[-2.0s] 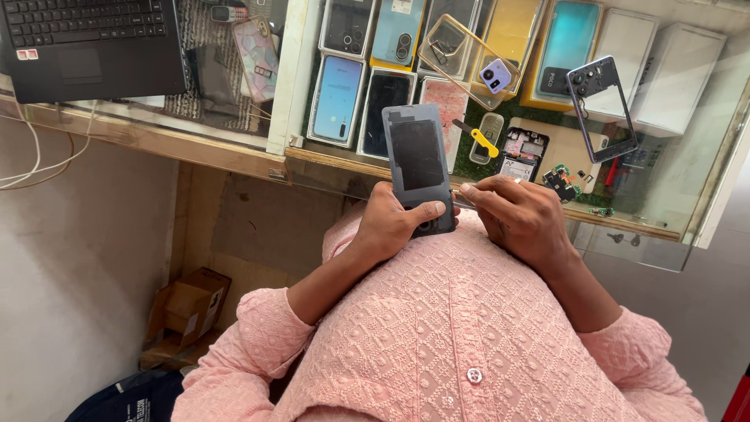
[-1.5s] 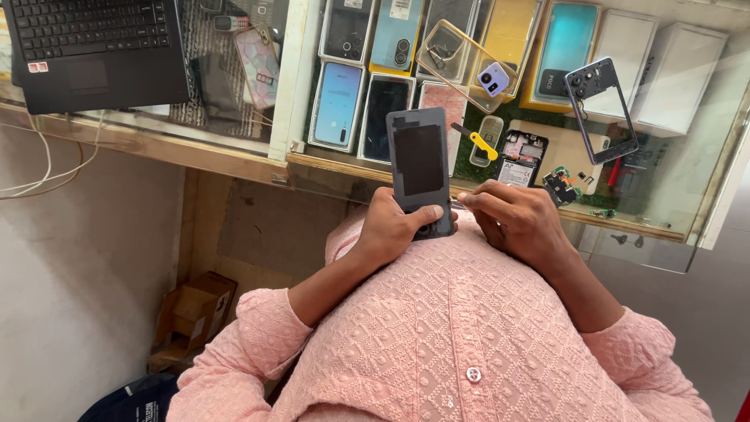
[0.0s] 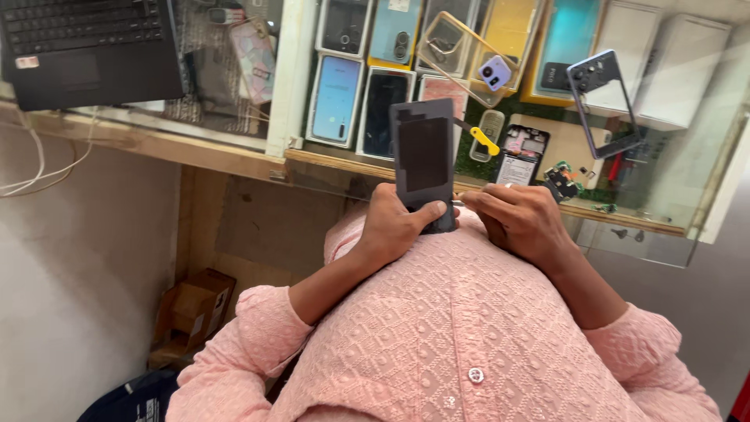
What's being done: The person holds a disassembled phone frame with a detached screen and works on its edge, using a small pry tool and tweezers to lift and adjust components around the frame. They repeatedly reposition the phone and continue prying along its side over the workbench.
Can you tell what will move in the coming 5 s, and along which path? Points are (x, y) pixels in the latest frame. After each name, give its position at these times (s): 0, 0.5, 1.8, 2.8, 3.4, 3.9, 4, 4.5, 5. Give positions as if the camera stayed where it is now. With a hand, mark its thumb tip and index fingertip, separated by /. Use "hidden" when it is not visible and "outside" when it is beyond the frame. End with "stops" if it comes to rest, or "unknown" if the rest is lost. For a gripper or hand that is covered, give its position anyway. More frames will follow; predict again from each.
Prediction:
dark gray phone back panel: (424, 166) (425, 165) (391, 139) (408, 143) (406, 140) (412, 133) (413, 134) (416, 153) (421, 157)
thin metal tweezers: (463, 203) (465, 199) hidden (471, 158) (485, 197) (492, 157) (495, 163) (460, 186) (463, 198)
left hand: (443, 205)/(451, 201) (444, 202)/(450, 198) (407, 168)/(402, 159) (421, 175)/(417, 164) (421, 176)/(420, 164) (431, 180)/(438, 159) (432, 179)/(442, 158) (433, 197)/(442, 182) (433, 199)/(442, 185)
right hand: (472, 208)/(464, 199) (472, 200)/(469, 195) (484, 143)/(483, 149) (459, 151)/(453, 156) (467, 142)/(467, 158) (493, 160)/(488, 139) (494, 167)/(491, 148) (473, 193)/(463, 177) (475, 199)/(461, 187)

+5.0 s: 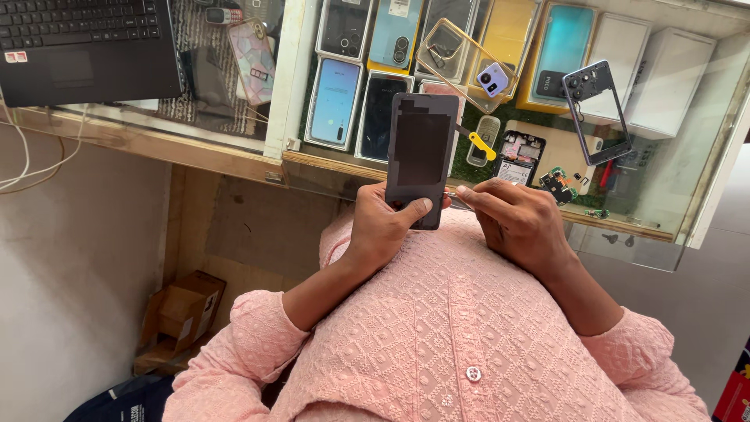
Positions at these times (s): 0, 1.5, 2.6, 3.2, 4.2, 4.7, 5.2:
left hand: (432, 202)/(440, 188) (434, 195)/(439, 186) (437, 197)/(440, 187) (436, 198)/(443, 188) (435, 196)/(440, 189) (426, 195)/(433, 187) (437, 187)/(439, 178)

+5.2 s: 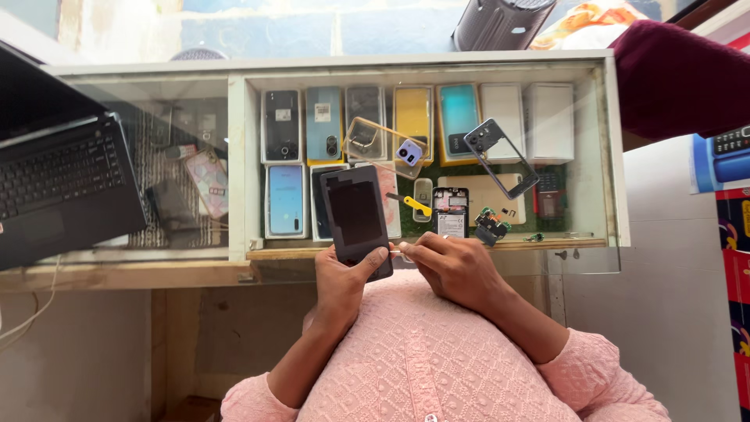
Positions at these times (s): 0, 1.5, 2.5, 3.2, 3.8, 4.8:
dark gray phone back panel: (356, 223) (337, 165) (319, 159) (333, 154) (333, 141) (308, 136)
thin metal tweezers: (400, 253) hidden (381, 197) hidden hidden hidden
left hand: (386, 250)/(386, 241) (384, 189)/(383, 180) (366, 185)/(365, 175) (378, 175)/(378, 172) (378, 160)/(378, 164) (356, 158)/(353, 155)
right hand: (413, 259)/(401, 247) (395, 204)/(395, 196) (380, 199)/(377, 187) (386, 188)/(387, 179) (388, 178)/(386, 172) (367, 177)/(369, 165)

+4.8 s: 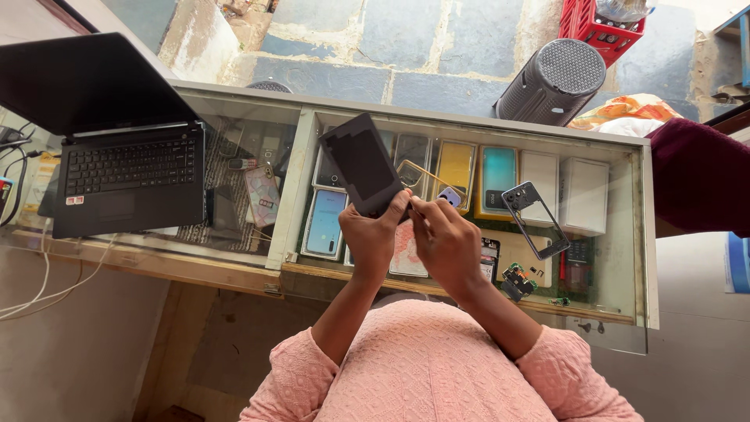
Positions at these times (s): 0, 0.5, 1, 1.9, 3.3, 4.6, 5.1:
dark gray phone back panel: (364, 168) (385, 186) (400, 185) (414, 197) (408, 266) (408, 267) (415, 267)
thin metal tweezers: hidden (430, 221) (452, 230) (451, 235) (435, 300) stops
left hand: (404, 193)/(400, 190) (419, 213)/(419, 208) (430, 220)/(433, 216) (433, 227)/(436, 220) (417, 297)/(422, 294) (422, 306)/(424, 299) (422, 306)/(421, 299)
right hand: (410, 211)/(414, 202) (432, 227)/(431, 217) (452, 228)/(453, 223) (456, 238)/(454, 230) (449, 308)/(436, 298) stops

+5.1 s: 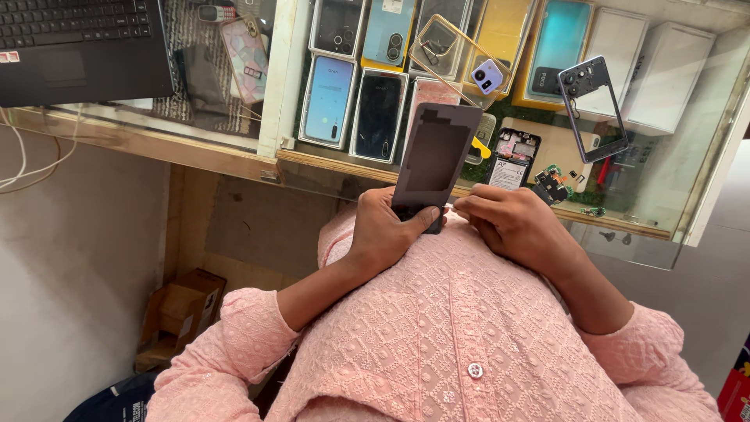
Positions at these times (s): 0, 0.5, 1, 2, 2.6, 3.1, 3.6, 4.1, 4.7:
dark gray phone back panel: (432, 166) (429, 162) (402, 142) (421, 131) (424, 123) (429, 123) (411, 129) (411, 123) (415, 110)
thin metal tweezers: (452, 210) (451, 199) (450, 187) (465, 181) (468, 173) (469, 174) (457, 176) (466, 171) (473, 162)
left hand: (436, 211)/(436, 203) (444, 207)/(437, 204) (433, 183)/(430, 180) (449, 179)/(445, 173) (451, 171)/(449, 165) (455, 171)/(452, 168) (443, 171)/(441, 169) (444, 165)/(440, 164) (448, 153)/(446, 150)
right hand: (468, 219)/(457, 208) (462, 217)/(455, 212) (458, 190)/(461, 183) (471, 190)/(471, 178) (469, 186)/(467, 165) (487, 179)/(471, 167) (460, 184)/(467, 174) (460, 184)/(465, 163) (469, 173)/(479, 159)

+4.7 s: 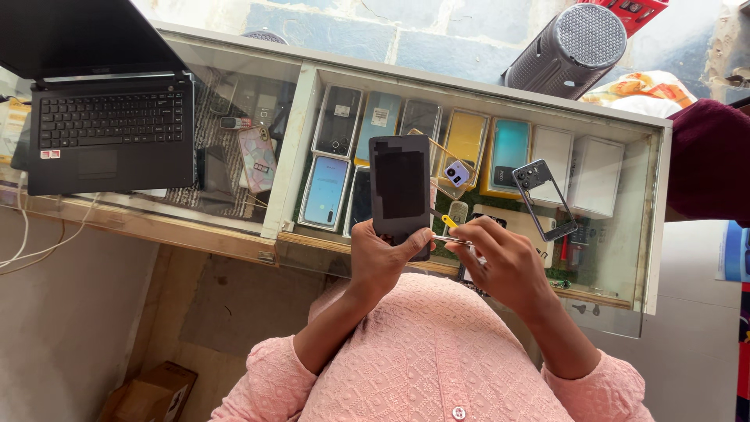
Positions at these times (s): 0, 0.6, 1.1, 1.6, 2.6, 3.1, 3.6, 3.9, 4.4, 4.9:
right hand: (449, 249)/(456, 237) (453, 246)/(456, 238) (450, 250)/(452, 238) (468, 235)/(463, 233) (461, 240)/(460, 237) (456, 248)/(460, 241) (455, 249)/(459, 240) (460, 246)/(460, 239) (470, 239)/(462, 238) (462, 243)/(460, 239)

